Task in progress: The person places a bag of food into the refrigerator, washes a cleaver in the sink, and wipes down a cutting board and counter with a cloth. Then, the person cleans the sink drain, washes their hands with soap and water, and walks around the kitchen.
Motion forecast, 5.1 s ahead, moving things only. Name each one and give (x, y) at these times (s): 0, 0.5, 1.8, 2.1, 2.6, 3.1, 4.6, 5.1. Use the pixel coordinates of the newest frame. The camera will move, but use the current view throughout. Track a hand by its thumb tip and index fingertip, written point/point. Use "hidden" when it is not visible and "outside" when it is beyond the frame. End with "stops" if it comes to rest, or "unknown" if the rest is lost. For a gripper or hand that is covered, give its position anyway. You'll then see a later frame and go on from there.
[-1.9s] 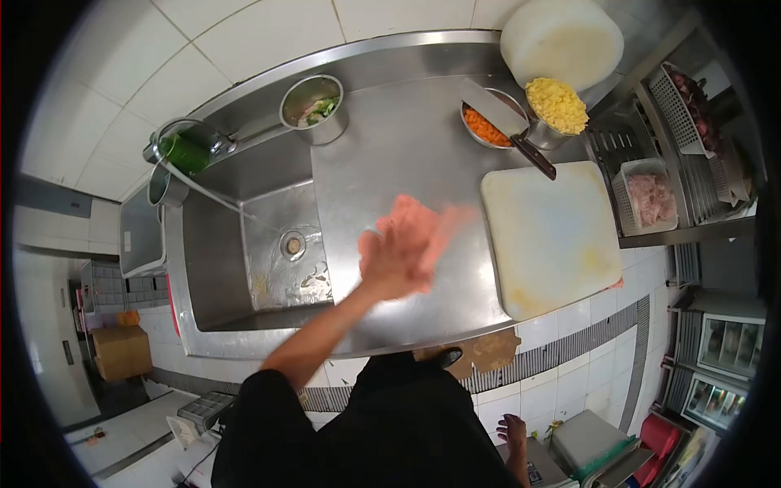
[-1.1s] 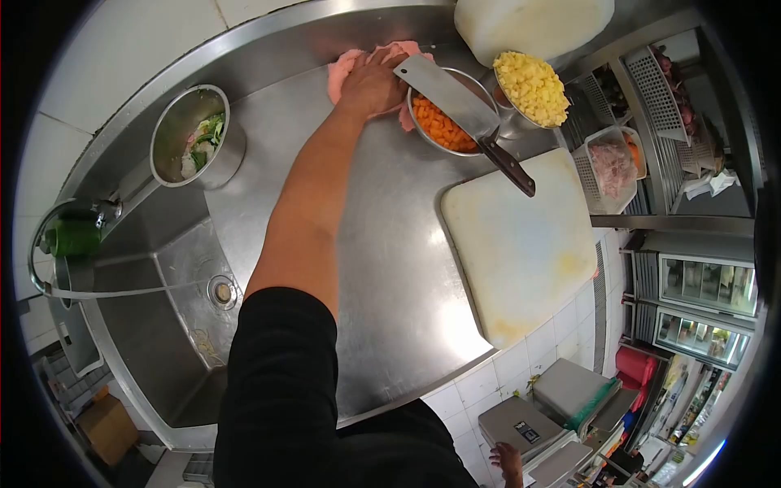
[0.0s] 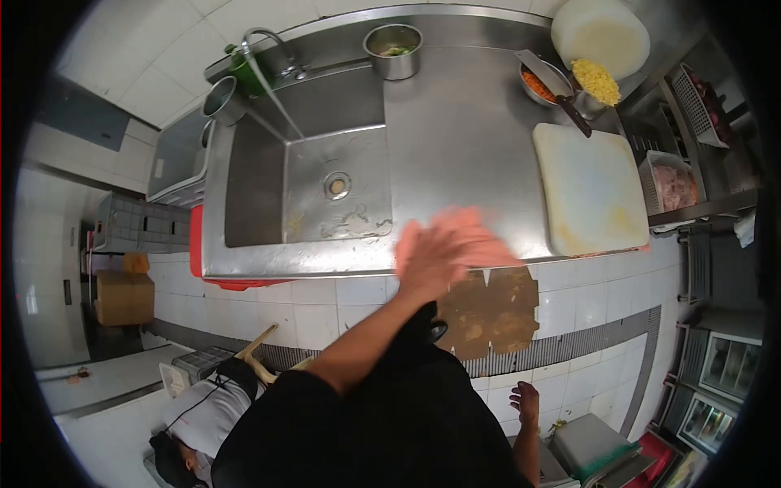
pink cloth: (454, 244) (208, 256) (209, 168) (206, 248) (273, 217) (377, 253) (251, 150) (316, 133)
left hand: (453, 261)/(457, 239) (202, 249)/(202, 248) (209, 165)/(211, 165) (210, 240)/(215, 233) (280, 191)/(283, 199) (375, 272)/(374, 265) (276, 131)/(272, 125) (307, 112)/(311, 114)
right hand: (521, 381)/(518, 380) (500, 391)/(497, 388) (432, 314)/(435, 316) (457, 325)/(458, 326) (489, 359)/(486, 361) (470, 354)/(468, 354) (367, 271)/(375, 273) (325, 207)/(332, 209)

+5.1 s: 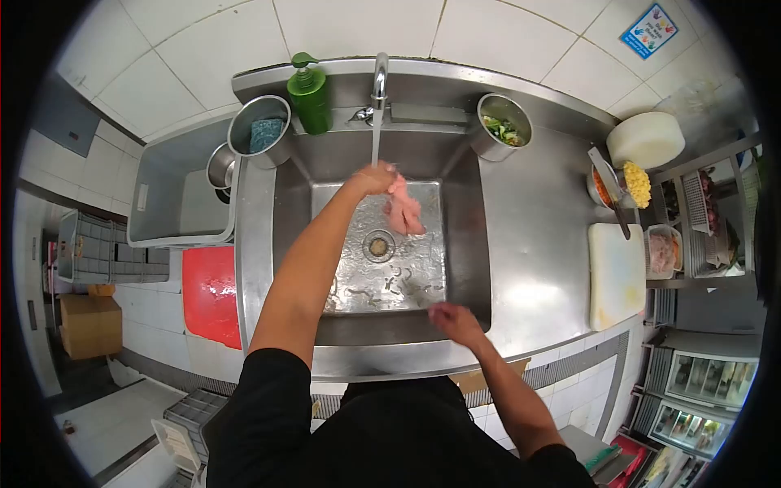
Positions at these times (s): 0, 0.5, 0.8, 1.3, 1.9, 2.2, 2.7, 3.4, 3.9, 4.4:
pink cloth: (400, 205) (358, 179) (362, 179) (371, 191) (371, 177) (379, 171) (368, 158) (375, 154) (368, 166) (388, 170)
left hand: (393, 177)/(391, 177) (358, 149)/(364, 149) (348, 166)/(353, 163) (290, 195)/(273, 178) (365, 142)/(367, 138) (384, 142)/(387, 142) (357, 124)/(378, 124) (362, 116)/(365, 124) (360, 136)/(362, 127) (376, 163)/(377, 147)
right hand: (433, 309)/(433, 306) (370, 152)/(371, 150) (363, 143)/(363, 148) (365, 151)/(373, 157) (377, 146)/(383, 149) (401, 125)/(395, 122) (357, 135)/(363, 135) (365, 111)/(376, 124) (364, 144)/(367, 142) (399, 182)/(397, 166)

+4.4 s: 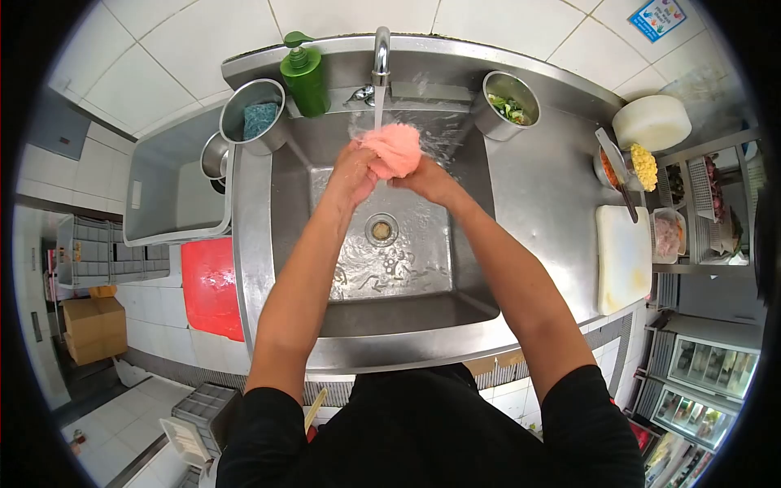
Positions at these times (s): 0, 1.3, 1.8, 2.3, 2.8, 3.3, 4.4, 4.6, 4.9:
pink cloth: (390, 151) (393, 177) (532, 225) (555, 223) stops
curved chrome faucet spout: (382, 44) (382, 44) (382, 44) (431, 24) (405, 77) stops
left hand: (378, 144)/(378, 127) (407, 172)/(407, 172) (331, 71)/(347, 77) (484, 63)/(481, 75) (375, 183)/(367, 186) (438, 214)/(438, 209) (365, 251)/(357, 240) (343, 257)/(330, 256) (369, 245)/(362, 245)
right hand: (403, 163)/(400, 146) (406, 168)/(404, 155) (528, 242)/(547, 224) (547, 235)/(565, 222) (548, 235)/(561, 221) stops

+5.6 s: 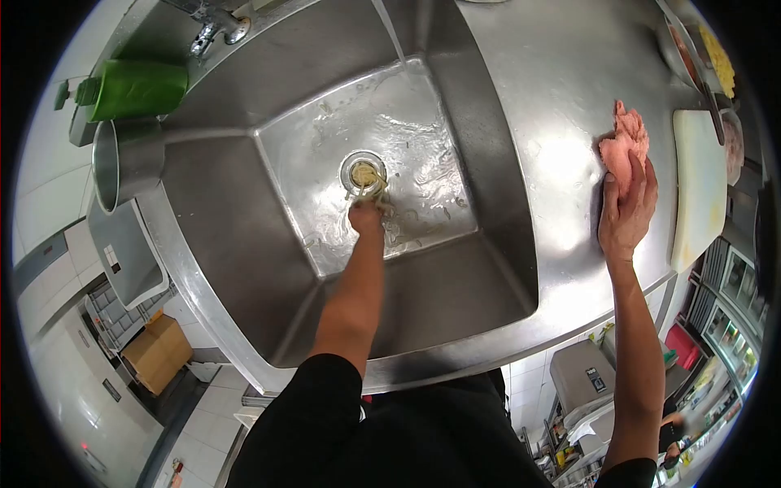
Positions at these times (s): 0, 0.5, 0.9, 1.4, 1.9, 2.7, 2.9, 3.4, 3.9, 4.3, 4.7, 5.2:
round metal drain strainer: (364, 173) (364, 173) (364, 173) (364, 173) (364, 173) (364, 173) (364, 173) (364, 172) (409, 177) outside hidden (321, 170)
clump of pale vegetable scraps: (367, 179) (362, 176) (362, 176) (362, 176) (362, 176) (362, 176) (362, 175) (363, 171) (409, 177) outside outside hidden
left hand: (369, 196)/(369, 199) (398, 213)/(402, 205) (389, 183)/(392, 166) (406, 221)/(403, 215) (418, 187)/(417, 163) (404, 205)/(409, 195) (375, 176)/(373, 165) (353, 162)/(349, 144) (398, 175)/(399, 169) outside unknown

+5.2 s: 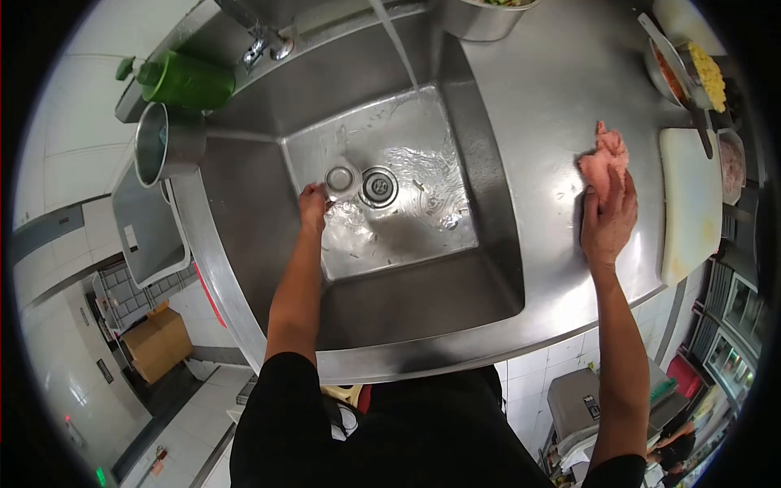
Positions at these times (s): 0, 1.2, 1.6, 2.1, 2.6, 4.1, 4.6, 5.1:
left hand: (322, 180)/(323, 181) (384, 203)/(384, 203) (401, 191)/(400, 183) (469, 230)/(467, 223) (420, 232)/(422, 215) (361, 134)/(348, 124) (396, 190)/(390, 170) (389, 200)/(383, 181)

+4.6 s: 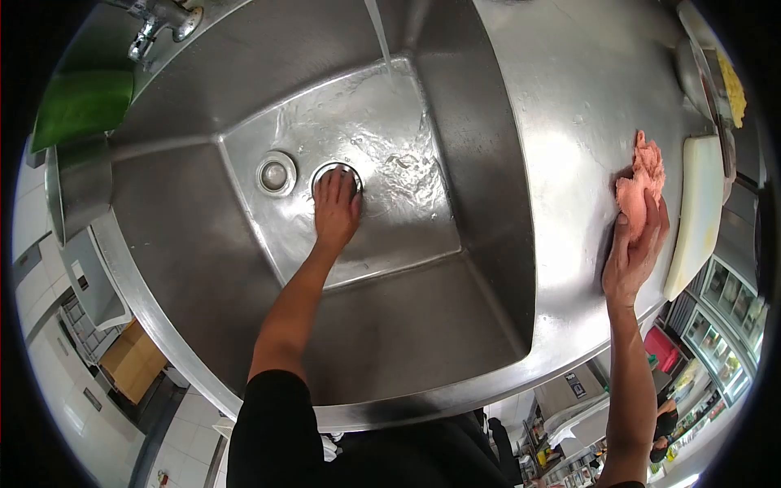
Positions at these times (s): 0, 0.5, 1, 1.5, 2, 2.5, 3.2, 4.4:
round metal drain strainer: (275, 174) (275, 174) (275, 174) (275, 174) (275, 174) (280, 194) (338, 208) (352, 191)
left hand: (360, 192)/(352, 168) (352, 204)/(343, 180) (449, 226)/(450, 196) (380, 132)/(358, 112) (390, 224)/(394, 197) (306, 192)/(273, 175) (358, 211)/(335, 182) (365, 44)/(364, 60)

